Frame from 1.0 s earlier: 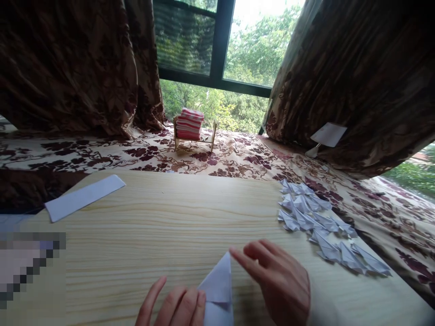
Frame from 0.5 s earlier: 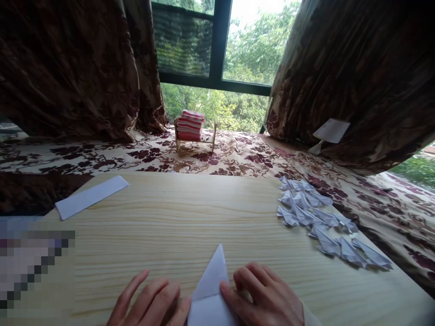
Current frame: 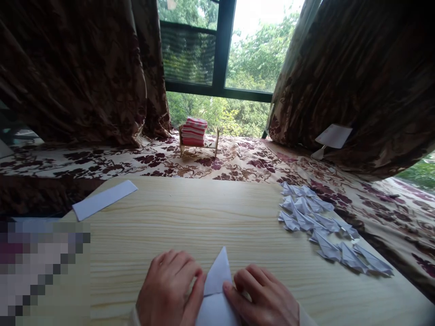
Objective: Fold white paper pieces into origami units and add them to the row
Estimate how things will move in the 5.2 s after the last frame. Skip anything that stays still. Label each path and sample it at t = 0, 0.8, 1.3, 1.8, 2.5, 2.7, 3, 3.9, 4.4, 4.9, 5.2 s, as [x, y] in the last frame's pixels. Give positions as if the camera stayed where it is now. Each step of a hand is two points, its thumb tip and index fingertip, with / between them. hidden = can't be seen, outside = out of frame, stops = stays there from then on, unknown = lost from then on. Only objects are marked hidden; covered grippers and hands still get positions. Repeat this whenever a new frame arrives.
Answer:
white folded origami paper: [217, 297] [221, 283] [219, 282] [224, 280] [218, 252] [213, 260] [208, 268] [201, 264] [201, 264] [203, 256] [214, 258]
left hand: [202, 272]/[202, 281] [206, 274]/[205, 275] [204, 280]/[203, 273] [214, 256]/[217, 262] [207, 226]/[207, 237] [205, 229]/[205, 241] [200, 232]/[198, 248] [204, 223]/[204, 234] [199, 223]/[202, 231] [203, 228]/[209, 223] [206, 234]/[213, 227]

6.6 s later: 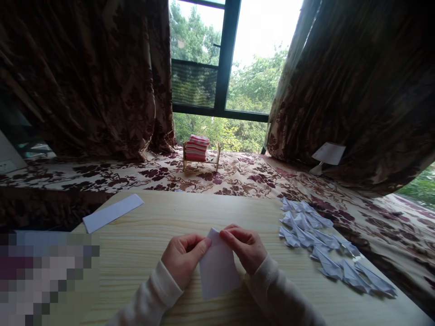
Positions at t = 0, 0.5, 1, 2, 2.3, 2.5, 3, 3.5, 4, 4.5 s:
white folded origami paper: [218, 267] [220, 276] [221, 284] [214, 242] [219, 239] [220, 247] [220, 253] [221, 217] [227, 218] [226, 225]
left hand: [213, 241]/[215, 252] [216, 244]/[213, 263] [216, 247]/[215, 261] [220, 220]/[210, 234] [215, 230]/[209, 239] [209, 230]/[205, 240] [217, 233]/[210, 241] [219, 230]/[216, 232] [217, 227]/[218, 231] [213, 224]/[215, 232]

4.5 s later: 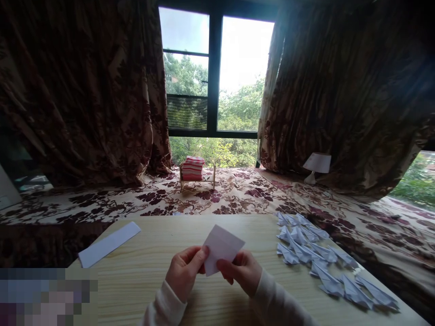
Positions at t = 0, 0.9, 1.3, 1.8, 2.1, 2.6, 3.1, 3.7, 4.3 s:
white folded origami paper: [222, 248] [213, 245] [218, 251] [217, 250] [217, 251] [225, 248] [216, 249] [224, 264] [227, 272]
left hand: [209, 248]/[211, 257] [209, 249]/[209, 249] [215, 255]/[216, 257] [214, 255]/[216, 254] [215, 256]/[217, 256] [211, 251]/[211, 267] [211, 250]/[215, 256] [222, 263]/[226, 267] [223, 269]/[227, 274]
right hand: [215, 264]/[223, 276] [222, 250]/[222, 252] [228, 246]/[227, 249] [223, 255]/[222, 262] [221, 254]/[220, 270] [222, 253]/[225, 267] [219, 258]/[222, 272] [228, 249]/[226, 238] [228, 254]/[226, 253]

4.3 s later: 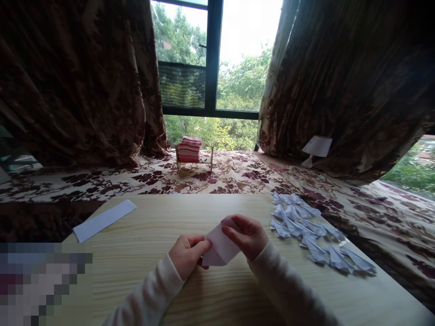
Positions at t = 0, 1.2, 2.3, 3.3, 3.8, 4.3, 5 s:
white folded origami paper: [221, 244] [208, 244] [214, 249] [212, 247] [213, 245] [212, 229] [210, 225]
left hand: [217, 241]/[220, 246] [210, 232]/[214, 235] [212, 241]/[217, 244] [207, 226]/[211, 240] [210, 229]/[212, 241] [200, 224]/[207, 231] [201, 221]/[206, 230]
right hand: [222, 228]/[221, 227] [218, 238]/[204, 236] [221, 235]/[210, 236] [219, 239]/[207, 238] [221, 238]/[207, 239] [222, 220]/[215, 218] [223, 220]/[226, 220]

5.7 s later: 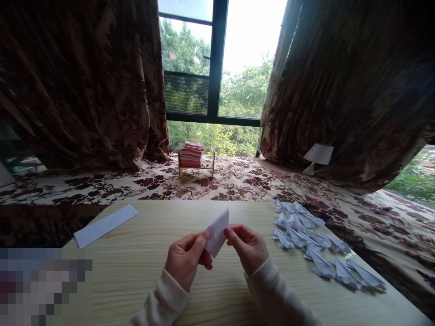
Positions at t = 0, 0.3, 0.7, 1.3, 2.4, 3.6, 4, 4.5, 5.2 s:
white folded origami paper: [217, 233] [215, 235] [219, 232] [224, 245] [216, 236] [207, 251] [208, 253] [206, 261] [204, 245]
left hand: [209, 233]/[212, 236] [208, 235]/[212, 237] [212, 236]/[216, 239] [217, 241]/[220, 257] [215, 229]/[214, 243] [206, 232]/[206, 245] [209, 237]/[210, 247] [206, 238]/[204, 253] [204, 237]/[212, 235]
right hand: [225, 229]/[225, 233] [225, 229]/[224, 233] [217, 234]/[212, 237] [217, 234]/[216, 235] [220, 234]/[219, 242] [214, 242]/[199, 237] [212, 237]/[206, 242] [212, 239]/[205, 242] [209, 243]/[204, 247]

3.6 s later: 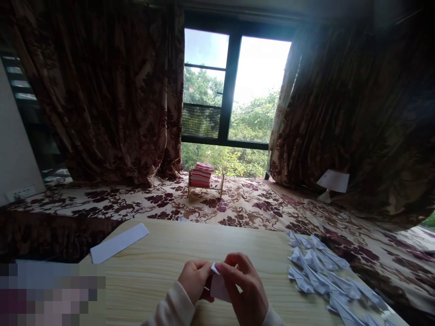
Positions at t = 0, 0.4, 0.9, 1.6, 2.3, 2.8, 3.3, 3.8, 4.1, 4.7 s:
white folded origami paper: [220, 283] [221, 286] [220, 295] [217, 276] [221, 268] [230, 274] [232, 266] [232, 272] [233, 272] [233, 277]
left hand: [219, 261]/[218, 275] [222, 267]/[223, 279] [219, 268]/[216, 285] [217, 266]/[224, 265] [223, 267]/[229, 259] [225, 271]/[229, 256] [228, 269]/[224, 267] [222, 268]/[226, 275] [222, 269]/[225, 275] [230, 269]/[230, 277]
right hand: [227, 274]/[213, 266] [225, 268]/[218, 272] [225, 270]/[218, 272] [223, 274]/[218, 279] [229, 280]/[216, 270] [233, 261]/[227, 262] [239, 255]/[234, 254] [237, 260]/[233, 259] stops

